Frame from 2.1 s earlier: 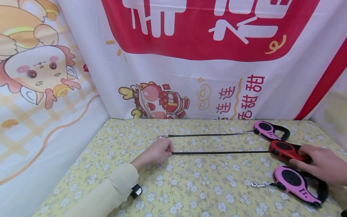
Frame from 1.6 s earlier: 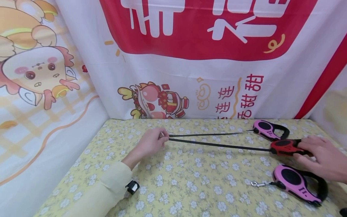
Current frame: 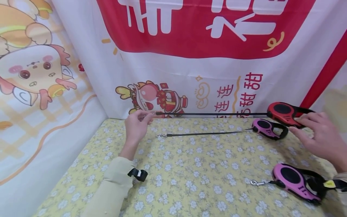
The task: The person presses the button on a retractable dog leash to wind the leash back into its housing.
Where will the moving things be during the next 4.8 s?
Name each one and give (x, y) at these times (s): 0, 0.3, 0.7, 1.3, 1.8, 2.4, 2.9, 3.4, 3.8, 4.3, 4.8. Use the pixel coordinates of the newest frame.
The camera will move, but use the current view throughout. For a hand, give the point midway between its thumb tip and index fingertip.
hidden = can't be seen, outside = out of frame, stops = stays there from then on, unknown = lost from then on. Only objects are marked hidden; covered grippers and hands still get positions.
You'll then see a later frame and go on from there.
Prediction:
red retractable dog leash: (288, 115) (288, 116) (287, 115) (283, 117) (281, 117) (280, 117) (281, 118) (281, 115) (278, 115) (276, 116) (274, 117)
left hand: (150, 114) (148, 114) (149, 114) (152, 115) (153, 116) (156, 116) (157, 117) (158, 117) (161, 118) stops
right hand: (288, 124) (290, 127) (290, 126) (286, 128) (285, 128) (283, 127) (283, 128) (282, 127) (279, 127) (276, 127) (275, 129)

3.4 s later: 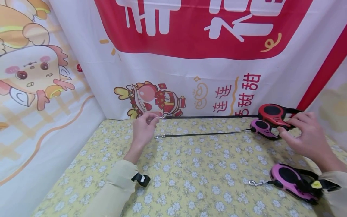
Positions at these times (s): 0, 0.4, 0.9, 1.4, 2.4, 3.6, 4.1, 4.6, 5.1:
red retractable dog leash: (278, 116) (276, 115) (274, 116) (272, 117) (271, 118) (268, 119) stops
left hand: (156, 117) (160, 118) (160, 119) (160, 119) (161, 121) (165, 123) stops
right hand: (279, 127) (277, 127) (274, 127) (273, 129) (270, 130) (268, 130) (267, 130) stops

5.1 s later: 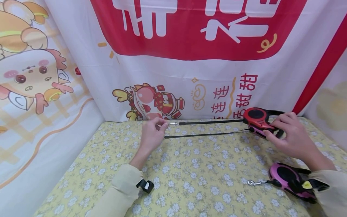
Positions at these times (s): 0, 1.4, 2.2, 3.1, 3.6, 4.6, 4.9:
red retractable dog leash: (263, 119) (260, 120) (258, 121) (257, 121) (256, 121) (253, 122) (252, 122)
left hand: (165, 124) (167, 125) (170, 125) (171, 126) (171, 126) stops
right hand: (262, 131) (260, 133) (259, 133) (257, 134) (256, 134) (255, 135) (253, 135)

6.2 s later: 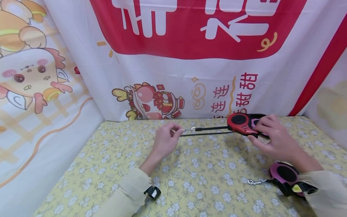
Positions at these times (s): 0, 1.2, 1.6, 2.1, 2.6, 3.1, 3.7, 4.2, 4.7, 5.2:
red retractable dog leash: (246, 124) (237, 127) (232, 129) (231, 129) (232, 128) (252, 124) (274, 143) (277, 149) stops
left hand: (181, 130) (187, 133) (188, 133) (189, 134) (190, 135) (205, 133) (235, 143) (240, 147) (197, 135) (170, 135)
right hand: (248, 137) (238, 138) (234, 141) (234, 142) (234, 140) (254, 138) (277, 155) (281, 158) (269, 129) (265, 131)

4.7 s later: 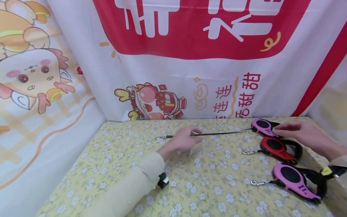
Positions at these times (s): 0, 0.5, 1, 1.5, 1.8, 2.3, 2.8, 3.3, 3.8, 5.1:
left hand: (200, 136) (172, 135) (167, 137) (168, 138) (166, 138) (167, 137) (166, 134) (165, 131) (166, 132) (162, 130)
right hand: (272, 129) (268, 131) (268, 133) (267, 132) (266, 131) (268, 132) (269, 131) (269, 129) (263, 130) (267, 126)

